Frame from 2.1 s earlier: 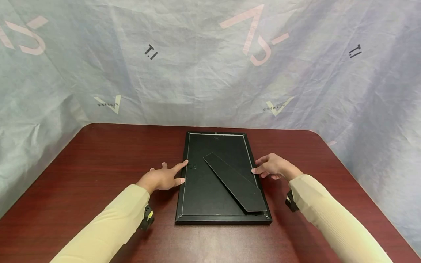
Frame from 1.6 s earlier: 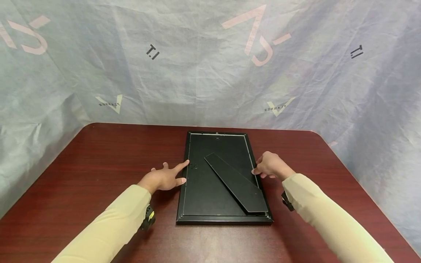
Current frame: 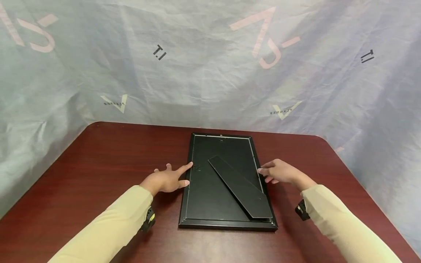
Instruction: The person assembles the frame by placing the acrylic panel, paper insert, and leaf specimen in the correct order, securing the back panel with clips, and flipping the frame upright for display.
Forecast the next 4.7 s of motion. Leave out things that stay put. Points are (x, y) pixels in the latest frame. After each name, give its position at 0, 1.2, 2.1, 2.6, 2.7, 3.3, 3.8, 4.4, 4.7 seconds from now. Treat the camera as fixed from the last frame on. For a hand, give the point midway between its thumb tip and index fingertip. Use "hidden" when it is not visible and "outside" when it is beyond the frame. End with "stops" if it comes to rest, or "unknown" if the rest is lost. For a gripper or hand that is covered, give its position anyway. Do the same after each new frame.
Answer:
right hand: (262, 170) (257, 154) (256, 160) (257, 159) (256, 159) (256, 160) (254, 159) (257, 160) (250, 155)

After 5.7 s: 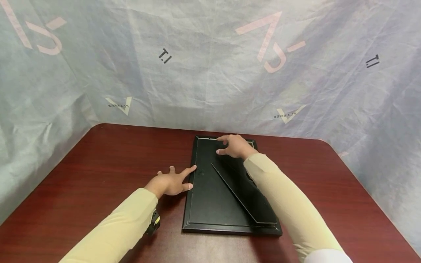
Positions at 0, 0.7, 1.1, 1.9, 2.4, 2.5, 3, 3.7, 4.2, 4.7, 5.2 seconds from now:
right hand: (219, 146) (213, 141) (213, 143) (213, 145) (213, 144) (214, 145) (214, 144) (208, 146) stops

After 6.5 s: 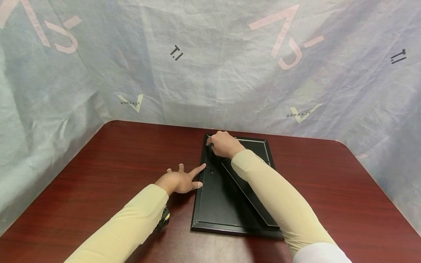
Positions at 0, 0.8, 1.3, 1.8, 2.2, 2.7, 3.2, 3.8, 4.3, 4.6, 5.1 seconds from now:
right hand: (212, 147) (215, 149) (218, 141) stops

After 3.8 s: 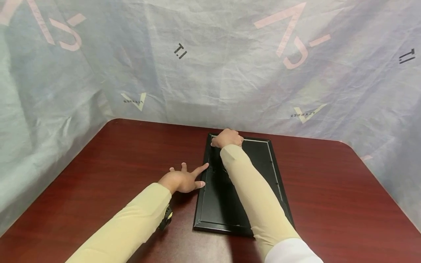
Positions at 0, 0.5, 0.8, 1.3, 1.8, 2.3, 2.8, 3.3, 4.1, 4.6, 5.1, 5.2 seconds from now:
right hand: (222, 140) (223, 140) (223, 140) (223, 140) (224, 147) (224, 159) (228, 182) (221, 183) (219, 184) (216, 186) stops

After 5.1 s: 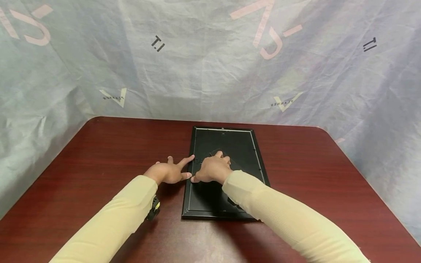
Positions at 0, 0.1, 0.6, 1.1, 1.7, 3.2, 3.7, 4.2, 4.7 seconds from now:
right hand: (201, 176) (201, 176) (201, 175) (201, 175) (202, 173) (202, 176) (204, 175) (211, 165) (241, 151)

